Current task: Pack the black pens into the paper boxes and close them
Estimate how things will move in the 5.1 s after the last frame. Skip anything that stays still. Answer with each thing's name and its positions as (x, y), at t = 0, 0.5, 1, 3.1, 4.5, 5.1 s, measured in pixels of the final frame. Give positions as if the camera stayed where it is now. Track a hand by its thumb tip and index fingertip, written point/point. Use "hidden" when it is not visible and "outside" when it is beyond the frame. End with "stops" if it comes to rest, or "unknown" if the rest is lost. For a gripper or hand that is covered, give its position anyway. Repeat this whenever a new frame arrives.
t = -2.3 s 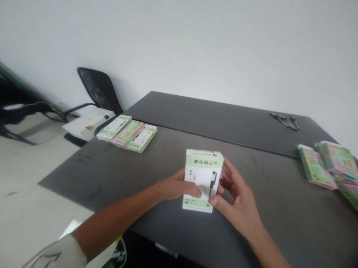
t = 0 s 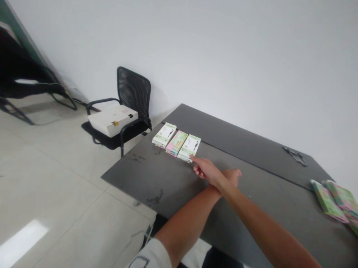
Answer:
pink and green pen box: (328, 201) (328, 201) (328, 201) (328, 201) (316, 184) (257, 187)
black pen: (295, 156) (295, 156) (295, 156) (310, 161) (334, 193) (265, 205)
left hand: (245, 178)/(243, 176) (243, 177)/(241, 176) (246, 180)/(241, 183) unknown
right hand: (188, 155)/(191, 164) (188, 156)/(193, 167) (263, 171)/(255, 175) (300, 164)/(305, 165) (316, 199)/(325, 203) (257, 217)/(260, 208)

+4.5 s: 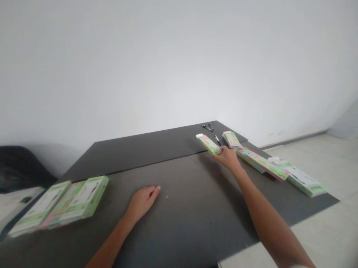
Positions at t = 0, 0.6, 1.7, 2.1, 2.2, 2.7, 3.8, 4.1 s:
pink and green pen box: (209, 144) (153, 190) (172, 221) (171, 226) (171, 226) (172, 225) (168, 214) (143, 224)
black pen: (219, 143) (160, 198) (178, 178) (171, 182) (172, 182) (164, 187) (154, 193) hidden
left hand: (160, 187)/(152, 198) (155, 189)/(157, 175) (181, 232)/(188, 216) (184, 230)/(186, 230) (184, 232)/(188, 221) (184, 236)/(187, 218) (176, 234)/(181, 212) (160, 219)/(158, 200)
right hand: (212, 156)/(219, 154) (159, 220)/(167, 205) (182, 185)/(182, 194) (170, 194)/(170, 193) (170, 195)/(170, 179) (173, 189)/(172, 189) (181, 193)/(176, 183) (190, 165)/(190, 158)

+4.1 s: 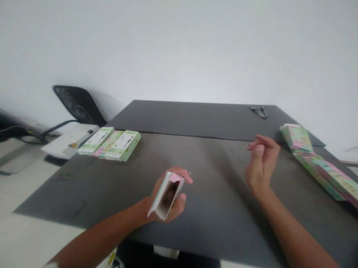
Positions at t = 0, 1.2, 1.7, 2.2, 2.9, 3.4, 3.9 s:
pink and green pen box: (167, 195) hidden hidden hidden (187, 173) (183, 174) (182, 173)
black pen: (256, 112) (256, 112) (250, 111) (243, 103) (201, 149) (185, 160) (181, 177)
right hand: (228, 152)/(228, 143) (251, 113)/(253, 115) (253, 110)/(252, 117) (243, 105)/(240, 107) (192, 160)/(193, 155) (182, 167)/(180, 163) (234, 168)/(239, 143)

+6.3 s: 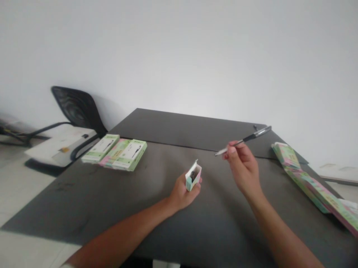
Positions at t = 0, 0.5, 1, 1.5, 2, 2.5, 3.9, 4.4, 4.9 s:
pink and green pen box: (194, 176) (198, 180) (196, 181) (195, 184) (185, 181) (180, 170) hidden hidden (189, 171)
black pen: (243, 141) (223, 164) (213, 166) (196, 184) hidden hidden hidden hidden hidden
black pen: (256, 128) (256, 128) (256, 128) (256, 128) (256, 128) (256, 128) (256, 128) (254, 129) (249, 121)
left hand: (201, 183)/(200, 181) (203, 189)/(204, 184) (204, 189)/(207, 179) (203, 193)/(204, 187) (197, 189)/(198, 177) (184, 165)/(188, 159) unknown
right hand: (231, 149)/(228, 146) (209, 174)/(209, 172) (204, 179)/(205, 174) (219, 189)/(219, 165) (239, 157)/(238, 151) (209, 163)/(209, 165) (254, 136)/(257, 134) (254, 131)/(259, 131) (245, 126)/(243, 126)

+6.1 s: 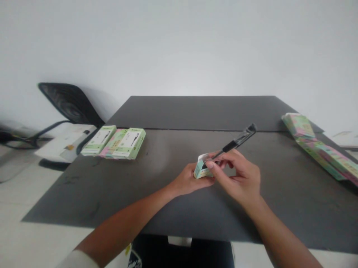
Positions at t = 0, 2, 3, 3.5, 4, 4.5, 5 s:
pink and green pen box: (204, 167) (186, 192) (202, 170) (205, 183) (201, 188) (206, 180) (206, 184)
left hand: (218, 180)/(219, 168) (202, 180)/(194, 163) (213, 184)/(214, 172) (215, 192)/(217, 188) (210, 190)/(219, 185) (212, 176)/(200, 158) (208, 178)/(205, 162)
right hand: (210, 165)/(212, 161) (242, 151)/(243, 135) (246, 170)/(227, 135) (211, 163)/(205, 150) (213, 162)/(204, 158) (212, 157)/(202, 153) (218, 159)/(207, 153)

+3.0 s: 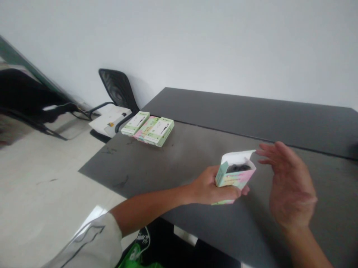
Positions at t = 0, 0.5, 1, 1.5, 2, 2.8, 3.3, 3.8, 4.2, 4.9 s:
pink and green pen box: (233, 178) (235, 193) (230, 196) (235, 190) (236, 194) (229, 188) (229, 183) (229, 180) (231, 183) (236, 182)
left hand: (247, 197)/(247, 184) (245, 206)/(247, 203) (240, 202)/(249, 200) (245, 187)/(231, 164) (239, 188)/(238, 170) (234, 176)/(228, 162) (238, 177)/(230, 165) (240, 181)/(232, 168) (240, 186)/(227, 161) (244, 187)/(228, 183)
right hand: (308, 198)/(280, 146) (249, 173)/(242, 156) (253, 173)/(242, 165) (250, 167)/(236, 159) (260, 172)/(244, 161) (240, 176)/(244, 168) (241, 171)/(239, 169) (241, 174)/(241, 167) (244, 178)/(241, 173) (243, 181)/(259, 152)

